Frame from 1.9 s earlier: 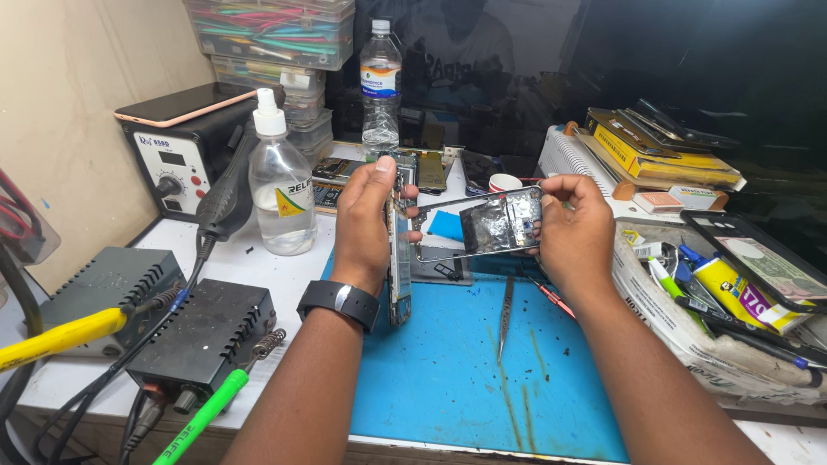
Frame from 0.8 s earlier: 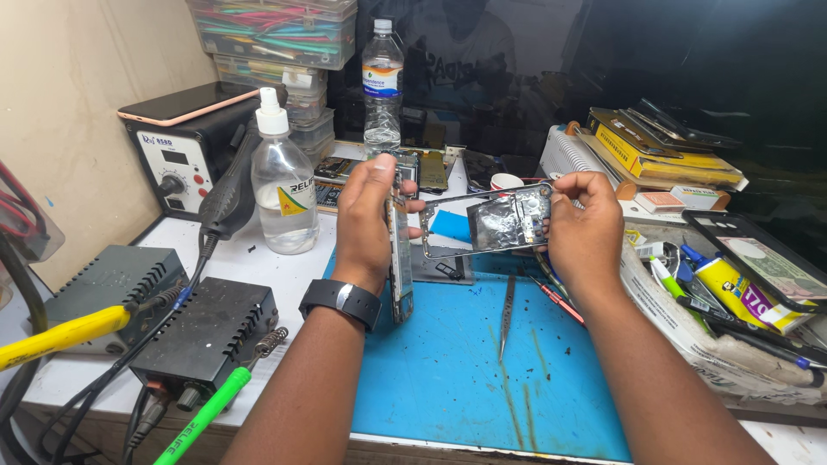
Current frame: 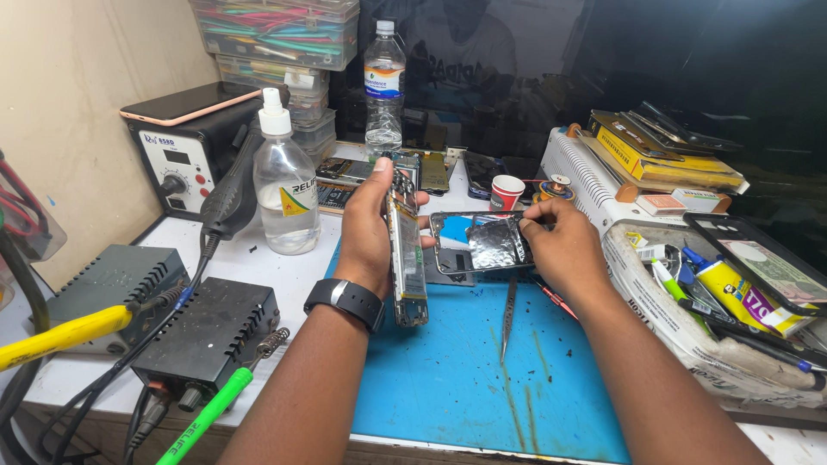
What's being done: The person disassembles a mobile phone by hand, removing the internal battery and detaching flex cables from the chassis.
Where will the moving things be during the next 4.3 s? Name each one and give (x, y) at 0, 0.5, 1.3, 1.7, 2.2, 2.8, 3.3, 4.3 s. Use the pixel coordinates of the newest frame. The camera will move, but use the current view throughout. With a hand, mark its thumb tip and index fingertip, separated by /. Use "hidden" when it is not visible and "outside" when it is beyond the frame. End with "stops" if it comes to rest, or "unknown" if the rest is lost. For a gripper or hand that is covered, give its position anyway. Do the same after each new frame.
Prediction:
phone midframe with black foil sheet: (486, 242) (483, 250) (473, 253) (476, 250) (488, 243) (465, 258) (470, 260) (475, 252)
left hand: (380, 160)/(411, 170) (390, 165)/(410, 177) (391, 165)/(419, 178) (390, 165)/(420, 175) (390, 165)/(421, 174) (390, 161)/(423, 174) (398, 162)/(432, 174) (397, 161)/(435, 168)
right hand: (524, 224)/(530, 220) (514, 240)/(524, 238) (436, 263)/(449, 225) (451, 248)/(458, 222) (469, 230)/(467, 218) (460, 235)/(453, 226) (462, 234)/(459, 224) (477, 224)/(468, 215)

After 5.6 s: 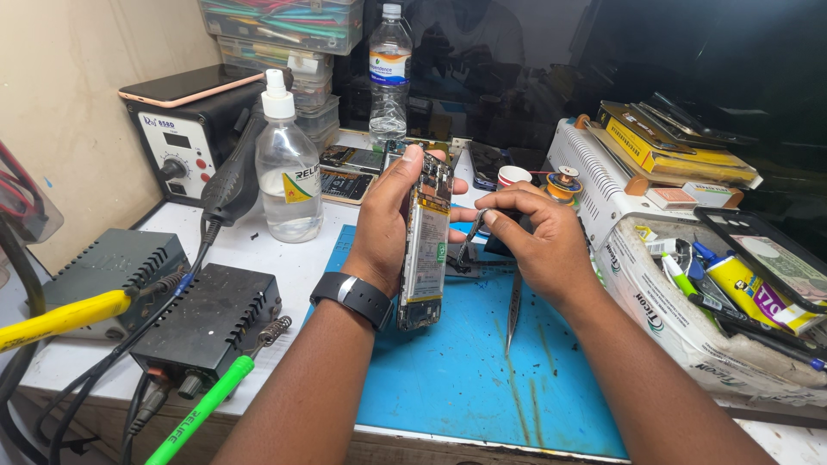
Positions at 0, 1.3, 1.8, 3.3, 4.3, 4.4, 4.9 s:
phone midframe with black foil sheet: (483, 244) (485, 247) (485, 247) (506, 224) (512, 222) (512, 225) (506, 220)
left hand: (407, 148)/(445, 155) (408, 149)/(445, 156) (408, 147)/(446, 156) (399, 148)/(431, 153) (395, 148)/(424, 149) stops
right hand: (486, 218)/(478, 210) (491, 222)/(478, 210) (490, 222)/(479, 211) (526, 193)/(523, 181) (560, 235)/(544, 217) (566, 234)/(543, 222) (566, 210)/(545, 197)

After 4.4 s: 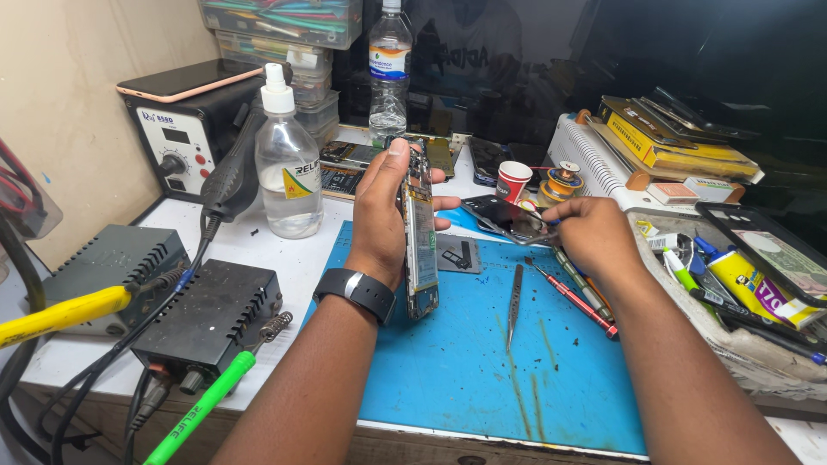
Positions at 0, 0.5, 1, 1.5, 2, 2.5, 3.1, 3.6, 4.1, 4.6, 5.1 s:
opened phone chassis with battery: (420, 234) (421, 235) (440, 235) (469, 199) (490, 185) (497, 199) (501, 198) (504, 203) (500, 199) stops
left hand: (395, 144)/(423, 145) (397, 145)/(424, 146) (390, 150)/(445, 143) (472, 187)/(469, 160) (497, 182)/(497, 170) (498, 186)/(505, 173) (504, 187)/(507, 179) (506, 194)/(509, 180) (498, 186)/(508, 177) (504, 186)/(507, 175) (508, 189)/(509, 175)
right hand: (566, 231)/(544, 219) (566, 206)/(546, 193) (465, 237)/(453, 255) (483, 221)/(475, 215) (513, 204)/(505, 179) (510, 200)/(522, 164) (516, 193)/(526, 172) (516, 198)/(531, 180) (513, 196)/(538, 173) (512, 200)/(529, 167) (524, 203)/(533, 167)

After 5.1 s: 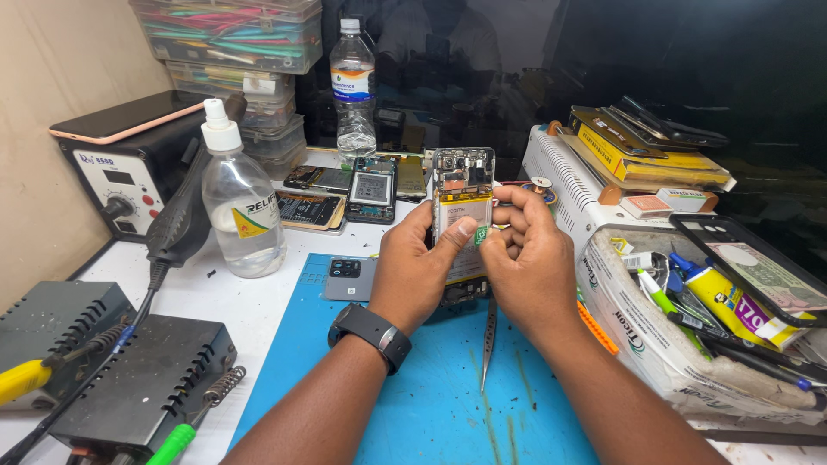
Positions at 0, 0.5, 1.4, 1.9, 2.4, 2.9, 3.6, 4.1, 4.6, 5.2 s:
opened phone chassis with battery: (464, 226) (462, 226) (476, 227) (476, 226) (462, 220) (479, 225) (477, 221) (459, 212) (480, 216) (469, 215)
left hand: (471, 221)/(473, 204) (471, 217)/(471, 204) (498, 237)/(481, 219) (485, 228)/(480, 215) (474, 217)/(458, 222) (497, 233)/(460, 240) (489, 227)/(472, 226) (475, 215)/(453, 215) (498, 233)/(467, 215) (478, 219)/(453, 226)
right hand: (491, 233)/(498, 193) (489, 232)/(493, 193) (484, 230)/(506, 185) (501, 225)/(520, 187) (485, 228)/(486, 221) (491, 238)/(505, 236) (496, 222)/(500, 235) (477, 235)/(480, 242) (488, 237)/(499, 241) (481, 232)/(494, 242)

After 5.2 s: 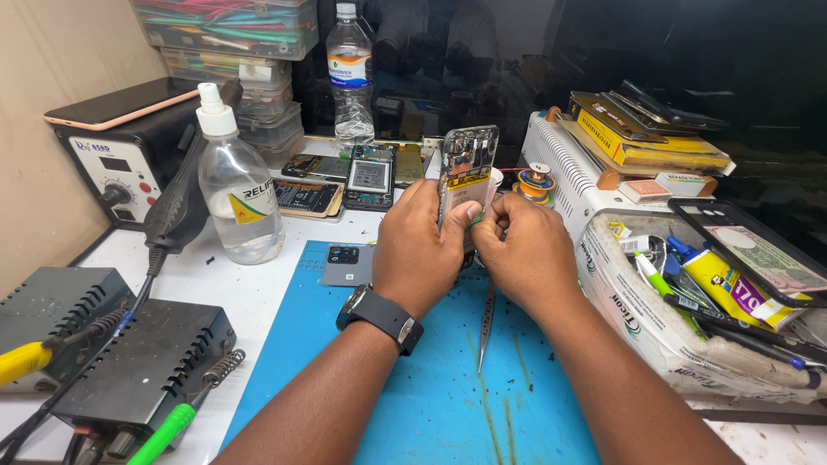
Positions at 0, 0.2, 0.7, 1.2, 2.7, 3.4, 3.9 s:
opened phone chassis with battery: (465, 199) (467, 199) (440, 196) (451, 192) (458, 209) (447, 210) (450, 212)
left hand: (474, 202)/(449, 210) (473, 203)/(444, 209) (448, 188)/(429, 196) (467, 195)/(443, 193) (426, 210)/(423, 177) (410, 195)/(412, 184) (414, 192)/(417, 181)
right hand: (477, 216)/(491, 227) (477, 219)/(492, 231) (470, 228)/(466, 226) (474, 233)/(484, 240) (457, 225)/(458, 208) (444, 243)/(463, 223) (448, 243)/(464, 218)

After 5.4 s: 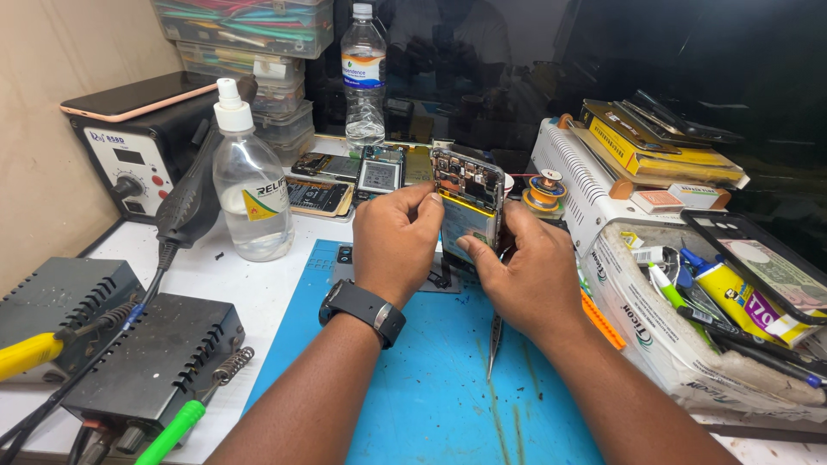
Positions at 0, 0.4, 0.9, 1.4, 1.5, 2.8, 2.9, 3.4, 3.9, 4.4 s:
left hand: (432, 195)/(441, 187) (430, 194)/(435, 181) (428, 193)/(434, 178) (433, 197)/(442, 188) (434, 193)/(443, 184) (433, 191)/(439, 180) (433, 193)/(438, 182) (437, 198)/(436, 197) (427, 195)/(423, 200) (432, 194)/(425, 201)
right hand: (463, 242)/(489, 222) (457, 246)/(489, 235) (452, 248)/(490, 241) (460, 243)/(486, 222) (457, 246)/(486, 226) (453, 248)/(481, 222) (454, 248)/(480, 222) (462, 241)/(483, 220) (453, 250)/(478, 240) (454, 256)/(481, 239)

